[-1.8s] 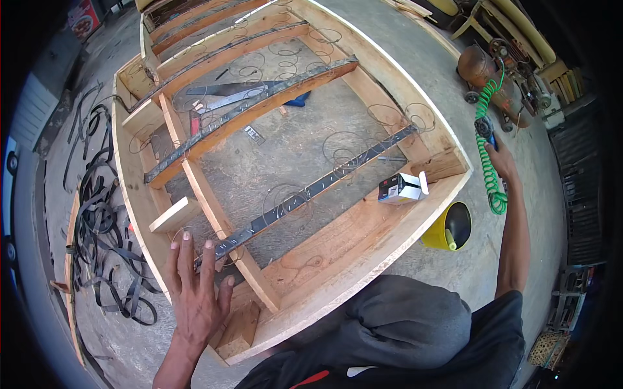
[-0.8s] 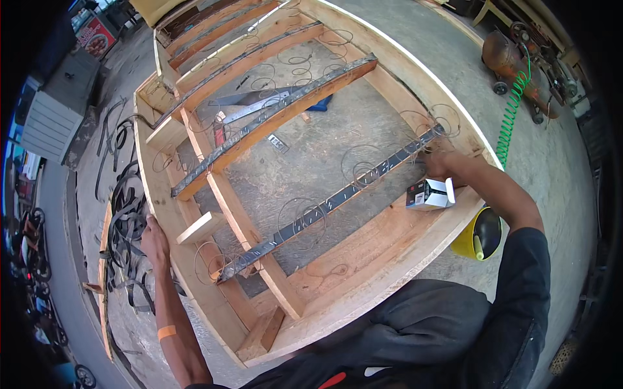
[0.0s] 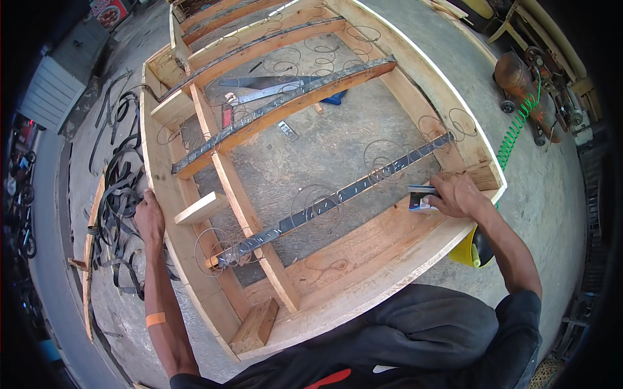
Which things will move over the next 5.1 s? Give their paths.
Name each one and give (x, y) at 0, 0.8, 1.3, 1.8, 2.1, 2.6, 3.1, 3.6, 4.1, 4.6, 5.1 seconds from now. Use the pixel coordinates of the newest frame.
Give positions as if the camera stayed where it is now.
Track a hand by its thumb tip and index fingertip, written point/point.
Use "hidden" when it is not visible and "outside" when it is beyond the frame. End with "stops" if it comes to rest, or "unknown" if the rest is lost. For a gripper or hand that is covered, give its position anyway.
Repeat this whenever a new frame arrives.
black and white staple box: (424, 198) (361, 269) (260, 298) (520, 257) (485, 244) stops
strip of metal staples: (422, 189) (393, 216) (280, 247) (545, 231) (502, 235) hidden hidden hidden hidden hidden hidden
short black rubber strap: hidden hidden hidden hidden hidden hidden hidden (178, 264) (123, 312) (249, 278) (89, 323)
left hand: (147, 187)/(153, 202) (214, 283)/(207, 242) (202, 292)/(247, 255) (285, 308)/(283, 290) (285, 312)/(286, 299) (292, 312)/(291, 300) (241, 305)/(246, 290) (183, 245)/(165, 249) (130, 292)/(129, 283) (280, 366)/(294, 352) (126, 341)/(123, 336)
right hand: (432, 201)/(437, 185) (391, 287)/(409, 226) (285, 334)/(306, 253) (519, 258)/(539, 251) (488, 241)/(498, 247) (490, 223)/(497, 223) (499, 206)/(504, 197) (433, 204)/(434, 190) (423, 211)/(423, 199) (320, 254)/(296, 216) (372, 224)/(359, 204)

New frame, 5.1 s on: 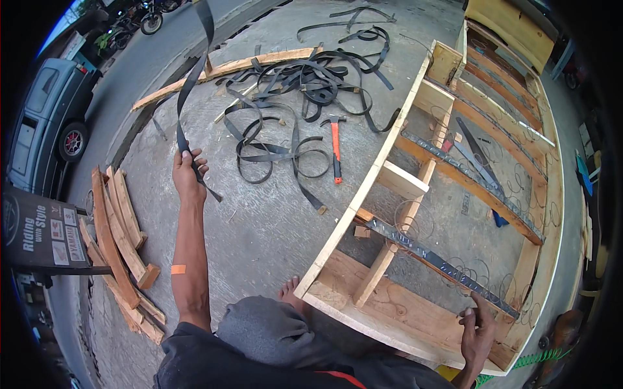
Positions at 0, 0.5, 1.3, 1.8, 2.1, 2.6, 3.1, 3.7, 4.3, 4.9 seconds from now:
short black rubber strap: (185, 102) (154, 224) stops
medium black rubber strap: (307, 193) (307, 193) (348, 233) (441, 294) (445, 302) (456, 282) (443, 278) (464, 274) (461, 281) (413, 337)
left hand: (187, 153)/(189, 147) (212, 212)/(205, 201) (411, 306)/(415, 290) (348, 240)/(372, 232) (395, 265)/(405, 253) (389, 236)/(381, 235) (350, 211)/(345, 208) (366, 195)/(353, 196) (361, 211)/(345, 209) (335, 284)/(333, 276)
right hand: (470, 310)/(476, 293) (473, 297)/(484, 275) (435, 320)/(448, 289) (546, 347)/(547, 340) (543, 340)/(542, 338) (533, 324)/(536, 321) (536, 329)/(540, 326) (550, 321)/(554, 318) (540, 329)/(545, 327) (514, 364)/(516, 361)

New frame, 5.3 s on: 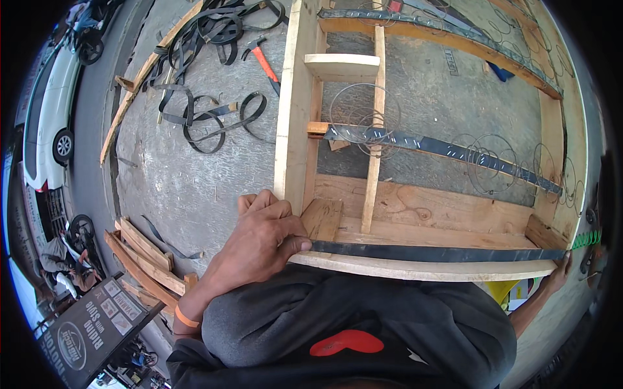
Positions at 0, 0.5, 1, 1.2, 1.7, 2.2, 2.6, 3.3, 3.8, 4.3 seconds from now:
medium black rubber strap: (443, 254) (449, 256) (487, 261) (495, 260) (497, 256) (465, 241) (51, 313) (172, 240) (142, 235) (138, 244)
long black rubber strap: (243, 115) (243, 115) (243, 115) (243, 115) (243, 115) (243, 115) (243, 115) (243, 115) (243, 115) (214, 145)
left hand: (306, 248)/(301, 240) (299, 243)/(292, 234) (292, 243)/(287, 233) (293, 241)/(287, 231) (301, 242)/(296, 233) (308, 236)/(302, 228) (205, 192)/(223, 194) (277, 208)/(271, 182) (183, 233)/(170, 236) (262, 150)/(258, 149)
right hand: (568, 254)/(569, 250) (567, 251)/(567, 247) (565, 251)/(565, 248) (564, 251)/(564, 249) (564, 252)/(563, 250) (564, 252)/(564, 248) (568, 249)/(567, 245) (573, 249)/(573, 245) (570, 252)/(571, 249) (582, 226)/(590, 220)

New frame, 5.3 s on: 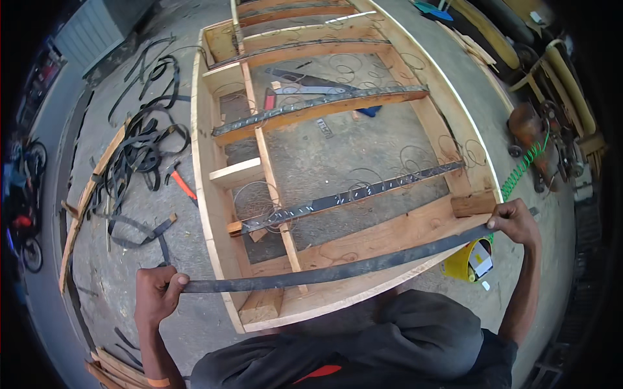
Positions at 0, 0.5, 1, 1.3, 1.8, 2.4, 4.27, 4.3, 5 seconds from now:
blue pneumatic staple gun: hidden hidden hidden hidden (486, 237) (474, 236) (518, 150) (518, 149) (518, 144)
long black rubber strap: (336, 271) (363, 242) (345, 237) (301, 240) (387, 225) (350, 231) (368, 239) (368, 239) (373, 237)
green coiled air hose: (518, 172) (518, 172) (518, 172) (518, 172) (518, 172) (518, 172) (539, 151) stops
left hand: (188, 270)/(171, 286) (134, 250)/(127, 276) (111, 273)/(113, 287) (119, 268)/(116, 276) (365, 260)/(369, 248) (414, 209)/(412, 201) (480, 157)/(472, 166) stops
right hand: (490, 221)/(502, 227) (506, 181)/(507, 195) (491, 168)/(494, 175) (487, 167)/(489, 171) (498, 171)/(492, 175) (462, 247)/(472, 234) (505, 163)/(507, 157) (504, 162)/(506, 156) (506, 159)/(507, 151)

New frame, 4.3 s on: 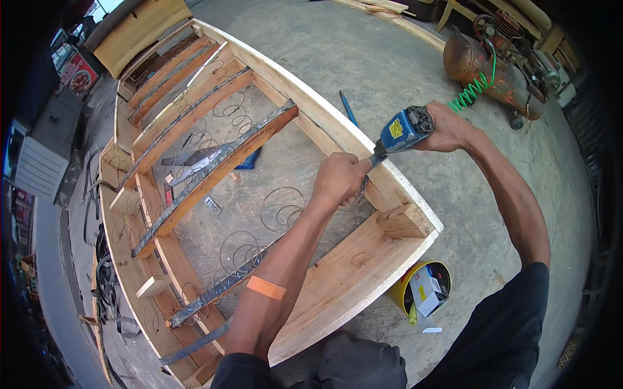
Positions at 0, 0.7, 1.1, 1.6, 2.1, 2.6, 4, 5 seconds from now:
blue pneumatic staple gun: (406, 130) (400, 124) (400, 127) (410, 135) (410, 154) (168, 273) (109, 345) (131, 356)
long black rubber strap: (219, 333) (216, 328) (215, 326) (197, 347) (196, 289) (189, 302) (145, 336) (167, 328)
green coiled air hose: (469, 93) (469, 87) (468, 86) (473, 92) (481, 113) (298, 313) (97, 335) (123, 313)
left hand: (368, 163)/(360, 180) (367, 163)/(360, 183) (365, 164)/(358, 184) (368, 166)/(352, 175) (132, 323)/(130, 337) (134, 326)/(141, 340) (168, 315)/(178, 324) (173, 316)/(182, 329)
right hand: (412, 147)/(419, 131) (413, 141)/(414, 126) (418, 144)/(424, 129) (421, 150)/(422, 135) (423, 158)/(419, 144) (316, 207)/(338, 161) (150, 352)/(143, 330) (164, 375)/(154, 351)

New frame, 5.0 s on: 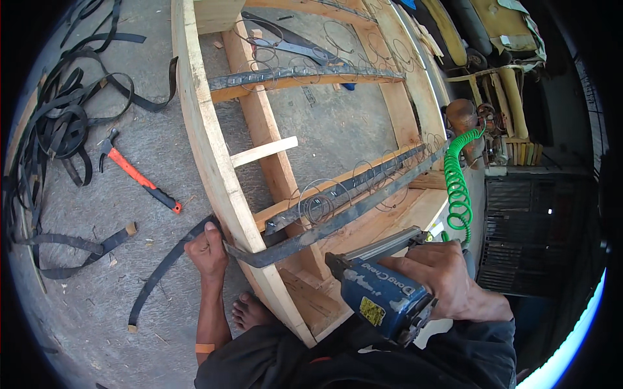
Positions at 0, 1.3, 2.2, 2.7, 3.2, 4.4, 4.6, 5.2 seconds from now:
blue pneumatic staple gun: (385, 292) (364, 267) (354, 231) (387, 235) (386, 238) (369, 195) stops
long black rubber strap: (326, 229) (310, 234) (280, 218) (314, 201) stops
black rubber strap: hidden hidden hidden (52, 214) (64, 181) hidden (527, 384) (495, 250)
green coiled air hose: (456, 180) (452, 165) (455, 161) (450, 164) (445, 162) (439, 157) stops
left hand: (206, 223)/(212, 248) (228, 216)/(234, 235) (221, 216)/(229, 233) (269, 230)/(220, 192) (97, 183)/(88, 176) (442, 349)/(442, 331) (451, 334)/(429, 333) (209, 344)/(203, 376)
right hand: (391, 299)/(380, 262) (355, 291)/(332, 251) (368, 277)/(347, 233) (406, 262)/(398, 239) (406, 258)/(393, 240) (402, 287)/(408, 241) (457, 316)/(453, 296) (461, 188)/(464, 197)

